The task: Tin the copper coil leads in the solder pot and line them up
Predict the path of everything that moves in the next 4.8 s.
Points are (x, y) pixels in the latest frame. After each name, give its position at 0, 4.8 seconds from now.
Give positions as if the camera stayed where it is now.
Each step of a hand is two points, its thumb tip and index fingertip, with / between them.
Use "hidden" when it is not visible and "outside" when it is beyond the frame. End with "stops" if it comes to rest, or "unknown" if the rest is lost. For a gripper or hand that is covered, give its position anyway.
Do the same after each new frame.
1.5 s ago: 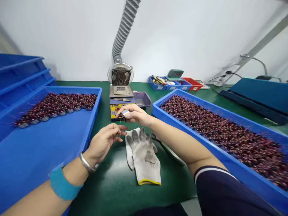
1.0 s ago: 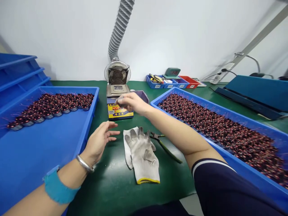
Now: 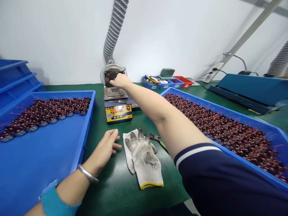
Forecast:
left hand: (116, 129)/(117, 131) (81, 115)/(79, 109)
right hand: (112, 81)/(116, 78) (162, 159)/(159, 155)

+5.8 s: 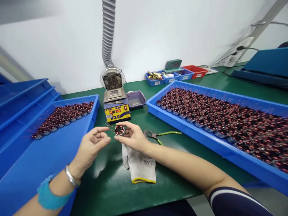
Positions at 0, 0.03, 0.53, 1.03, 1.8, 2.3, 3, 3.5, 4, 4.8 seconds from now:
copper wire coil: (119, 130) (119, 130) (119, 97) (111, 81) (109, 84) (114, 97) (125, 130) (120, 142) (118, 152) (111, 154)
left hand: (111, 135)/(107, 127) (112, 135)/(109, 128) (120, 136)/(115, 126) (124, 148)/(121, 132) (123, 152)/(122, 133) (123, 152)/(122, 134) (110, 128)/(111, 126) (123, 138)/(125, 134) (126, 151)/(129, 151) (124, 149)/(121, 153)
right hand: (115, 141)/(116, 125) (115, 141)/(115, 125) (114, 102)/(119, 95) (109, 82)/(113, 80) (108, 85)/(111, 82) unknown

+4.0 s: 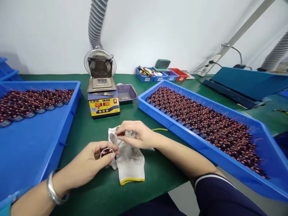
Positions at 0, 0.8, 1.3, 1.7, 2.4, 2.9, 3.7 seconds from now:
copper wire coil: (107, 154) (99, 157) (102, 160) (100, 162) (102, 161) (97, 163) (97, 161)
left hand: (117, 152)/(119, 151) (115, 150)/(110, 154) (114, 143)/(109, 152) (113, 144)/(106, 153) (112, 153)/(107, 159) (110, 148)/(103, 153) (110, 148)/(103, 154)
right hand: (121, 138)/(116, 135) (117, 146)/(115, 145) (116, 145)/(114, 144) (115, 147)/(114, 142) (115, 151)/(115, 154) (113, 150)/(112, 145) (113, 149)/(112, 144)

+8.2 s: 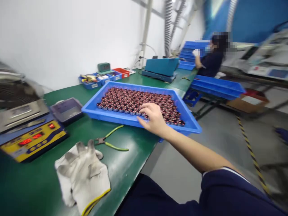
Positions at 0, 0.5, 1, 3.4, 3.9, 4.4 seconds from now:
copper wire coil: hidden hidden hidden hidden (9, 98) outside
right hand: (138, 117)/(140, 113) outside outside unknown

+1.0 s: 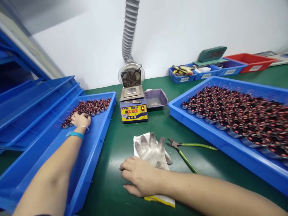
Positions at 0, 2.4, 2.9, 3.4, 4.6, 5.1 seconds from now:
copper wire coil: hidden hidden (130, 82) (129, 77) (222, 113) outside
left hand: (90, 115)/(87, 116) (136, 164)/(134, 150) stops

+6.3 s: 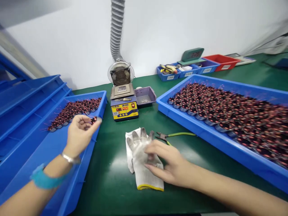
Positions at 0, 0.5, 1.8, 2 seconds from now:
copper wire coil: (94, 121) (126, 143) (119, 78) (119, 79)
left hand: (100, 121)/(90, 119) (122, 140)/(118, 133) (128, 146)/(126, 134) (129, 146)/(127, 135)
right hand: (148, 163)/(145, 152) (123, 155)/(124, 140) (115, 76)/(121, 77) (116, 78)/(122, 77)

